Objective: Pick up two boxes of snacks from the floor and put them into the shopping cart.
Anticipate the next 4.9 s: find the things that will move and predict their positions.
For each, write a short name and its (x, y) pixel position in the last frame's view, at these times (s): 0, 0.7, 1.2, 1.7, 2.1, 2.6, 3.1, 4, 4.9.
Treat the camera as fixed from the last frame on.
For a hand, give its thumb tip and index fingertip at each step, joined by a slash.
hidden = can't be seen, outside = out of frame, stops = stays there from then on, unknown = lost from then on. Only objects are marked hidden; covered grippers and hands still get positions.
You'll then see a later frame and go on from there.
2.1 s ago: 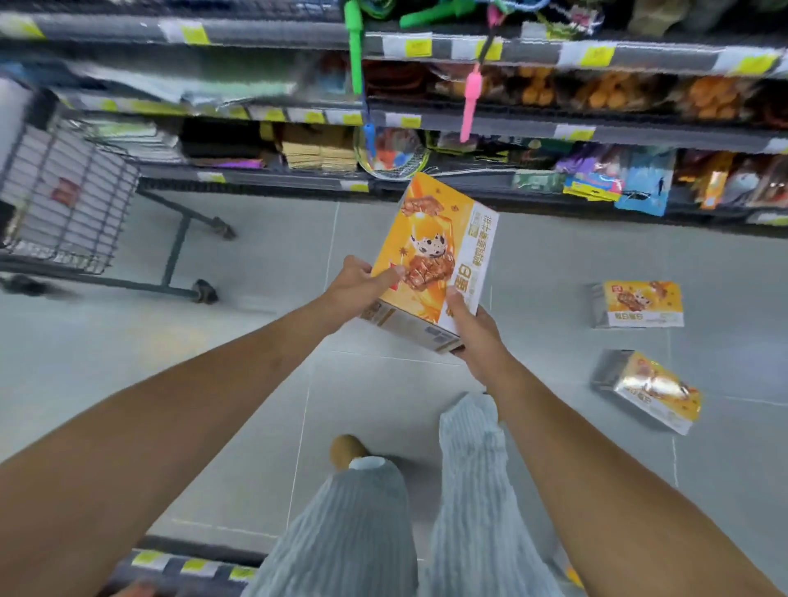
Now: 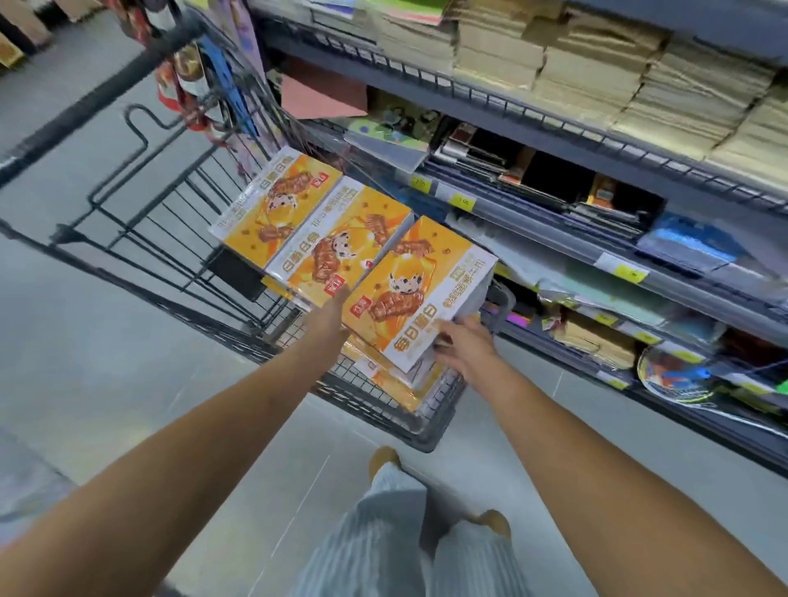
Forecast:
yellow and white snack box: (416, 293) (455, 265) stops
left hand: (348, 317)/(323, 308) (540, 345)/(519, 348) outside outside outside outside outside outside outside
right hand: (433, 329)/(432, 329) (594, 377)/(577, 374) outside outside outside outside outside outside outside

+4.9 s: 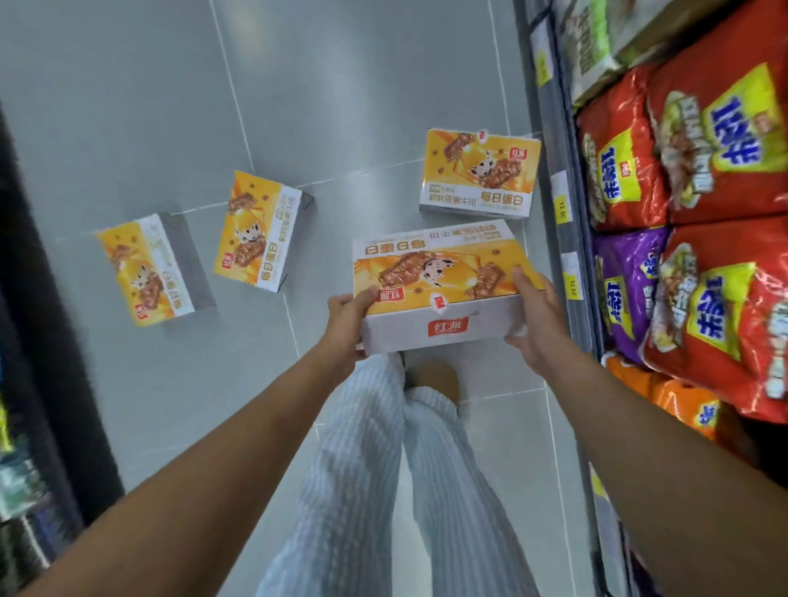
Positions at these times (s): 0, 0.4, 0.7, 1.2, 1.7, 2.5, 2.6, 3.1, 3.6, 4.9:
yellow and white snack box: (443, 284) (354, 330) (123, 523) outside outside outside outside outside outside hidden
left hand: (374, 288)/(364, 303) (272, 401)/(288, 394) outside/(142, 590) outside outside outside outside outside outside unknown
right hand: (512, 271)/(519, 273) (394, 315)/(460, 311) (95, 554)/(242, 449) outside unknown

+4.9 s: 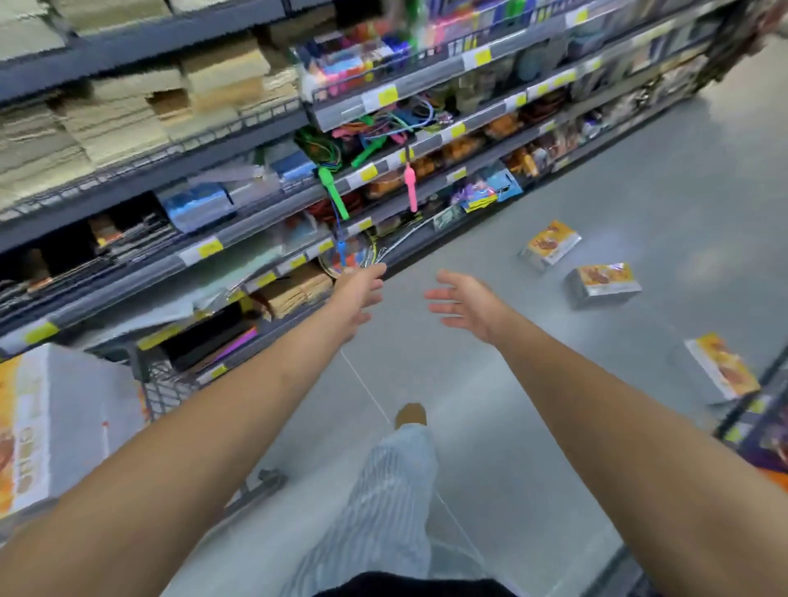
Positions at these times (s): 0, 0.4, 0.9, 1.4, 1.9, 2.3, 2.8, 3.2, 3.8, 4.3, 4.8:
yellow and white snack box: (550, 244) (550, 244) (550, 244) (550, 244) (550, 244) (550, 244) (560, 246) (571, 230) (600, 184) (577, 142) (454, 171)
left hand: (386, 266)/(384, 273) (514, 191)/(511, 201) (613, 130)/(608, 141) (651, 113)/(639, 125) (609, 165)/(602, 173) (569, 221)/(561, 224) (547, 241)/(538, 247) (562, 223)/(551, 228) (594, 173)/(589, 186) (570, 133)/(562, 152) (440, 163)/(446, 180)
right hand: (437, 275)/(433, 280) (558, 218)/(548, 224) (634, 150)/(627, 155) (665, 139)/(663, 140) (628, 183)/(625, 185) (579, 237)/(577, 240) (557, 258)/(557, 263) (581, 237)/(578, 246) (616, 193)/(605, 208) (600, 138)/(594, 143) (476, 156)/(472, 163)

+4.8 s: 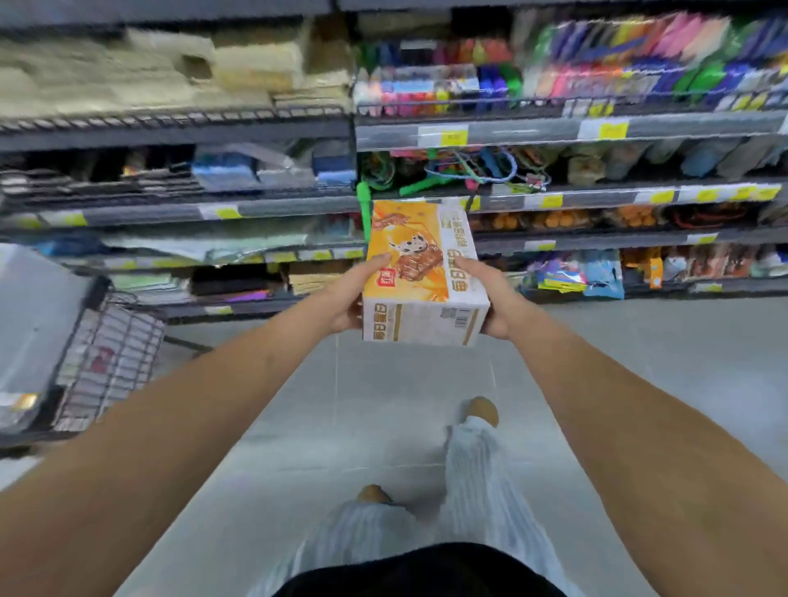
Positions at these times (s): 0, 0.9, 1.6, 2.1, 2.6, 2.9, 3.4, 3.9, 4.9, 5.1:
yellow and white snack box: (422, 268) outside outside outside outside outside hidden hidden hidden hidden
left hand: (393, 256)/(402, 276) outside outside outside outside outside (240, 307)/(256, 310) (556, 327)/(548, 327) outside outside
right hand: (454, 265)/(443, 272) outside outside outside outside (2, 303)/(32, 306) (297, 327)/(299, 331) (579, 367)/(572, 370) outside outside

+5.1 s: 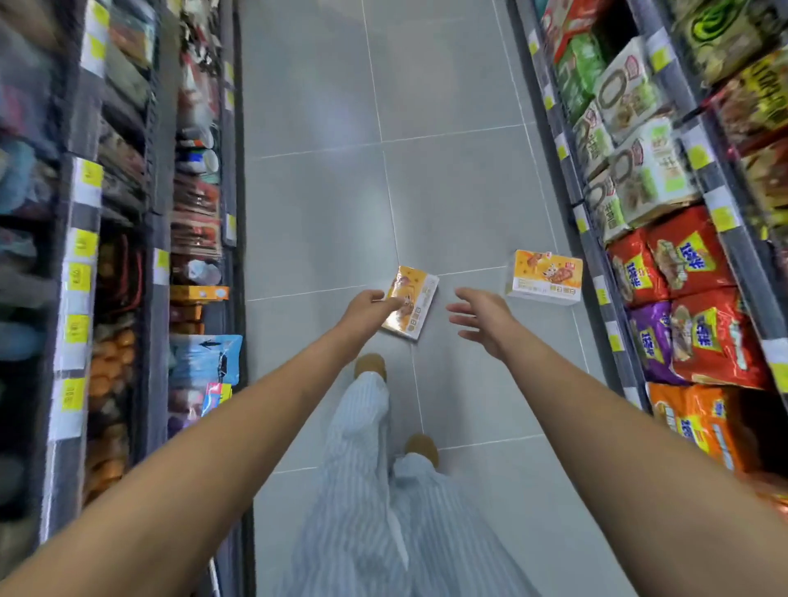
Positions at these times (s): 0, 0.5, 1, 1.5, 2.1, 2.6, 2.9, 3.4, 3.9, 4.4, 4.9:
yellow and white snack box: (409, 302) (409, 302) (409, 302) (409, 304) (397, 308) (385, 374) (376, 465) outside outside outside hidden
left hand: (406, 296)/(388, 292) (402, 273)/(394, 274) (398, 305)/(392, 304) (395, 306)/(384, 309) (382, 304)/(380, 314) (360, 396)/(358, 393) (356, 512)/(359, 497) outside outside unknown
right hand: (454, 291)/(452, 296) (429, 281)/(430, 287) (420, 317)/(431, 322) (414, 314)/(419, 319) (414, 310)/(419, 316) (401, 366)/(397, 381) (397, 474)/(395, 490) outside outside unknown

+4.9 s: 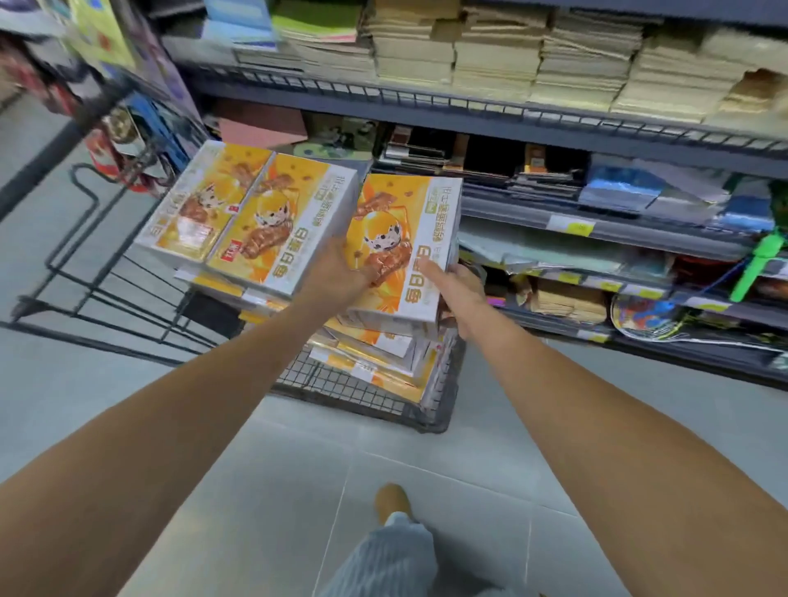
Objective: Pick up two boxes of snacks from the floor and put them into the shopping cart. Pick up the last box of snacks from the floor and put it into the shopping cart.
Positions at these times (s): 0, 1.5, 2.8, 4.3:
left hand: (381, 264)/(362, 248) outside outside outside
right hand: (416, 259)/(428, 268) outside outside outside

